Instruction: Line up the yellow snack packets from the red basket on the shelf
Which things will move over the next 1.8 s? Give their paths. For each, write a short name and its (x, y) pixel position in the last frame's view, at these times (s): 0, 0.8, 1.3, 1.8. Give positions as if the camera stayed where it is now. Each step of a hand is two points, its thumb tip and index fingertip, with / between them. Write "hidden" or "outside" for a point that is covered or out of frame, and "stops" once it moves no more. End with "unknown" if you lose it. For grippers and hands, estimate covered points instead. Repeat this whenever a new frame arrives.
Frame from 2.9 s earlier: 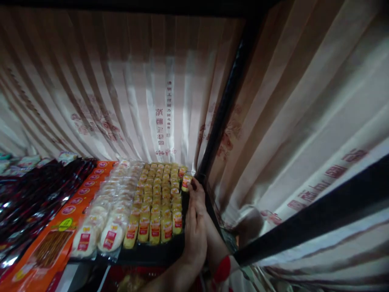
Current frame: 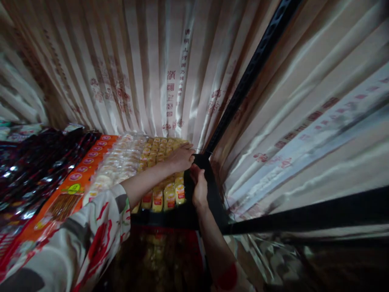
right hand: (203, 170)/(192, 164) (154, 274)/(147, 264) (146, 256)/(143, 250) unknown

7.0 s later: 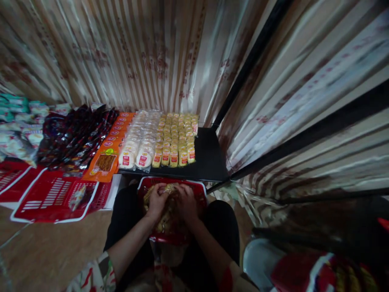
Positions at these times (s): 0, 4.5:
yellow snack packet: (169, 189) (197, 133)
left hand: (169, 192)/(167, 186) (183, 199)/(184, 197)
right hand: (177, 195)/(174, 187) (183, 193)/(179, 194)

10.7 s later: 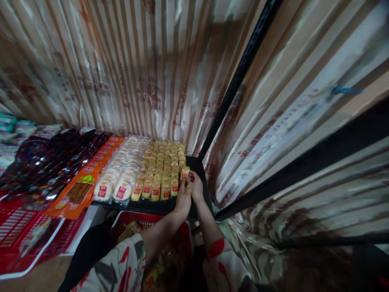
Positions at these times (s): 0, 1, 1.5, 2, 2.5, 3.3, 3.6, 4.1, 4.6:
yellow snack packet: hidden hidden hidden hidden (150, 252) (181, 216) (186, 196) (185, 178) (182, 178)
right hand: (187, 176)/(187, 172) (184, 179)/(188, 174) (166, 251)/(161, 251) (153, 279)/(147, 275) (153, 260)/(152, 242) (180, 222)/(180, 215) (186, 201)/(186, 197) (185, 181)/(186, 178) (182, 179)/(184, 173)

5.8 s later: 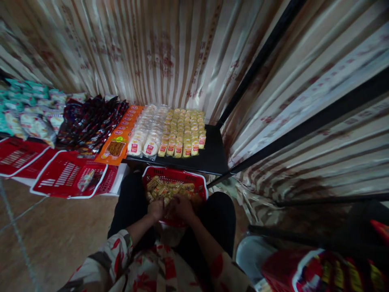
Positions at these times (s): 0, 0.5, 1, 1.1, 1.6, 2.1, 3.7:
yellow snack packet: hidden (175, 189) (184, 186) (188, 182) (210, 147) (203, 145) (202, 147)
left hand: (165, 206)/(164, 201) (173, 190)/(175, 188) unknown
right hand: (175, 200)/(171, 199) (178, 190)/(179, 182) (185, 190)/(180, 176) (190, 184)/(187, 172) (209, 150)/(211, 145) (204, 147)/(205, 142) (204, 192)/(200, 185)

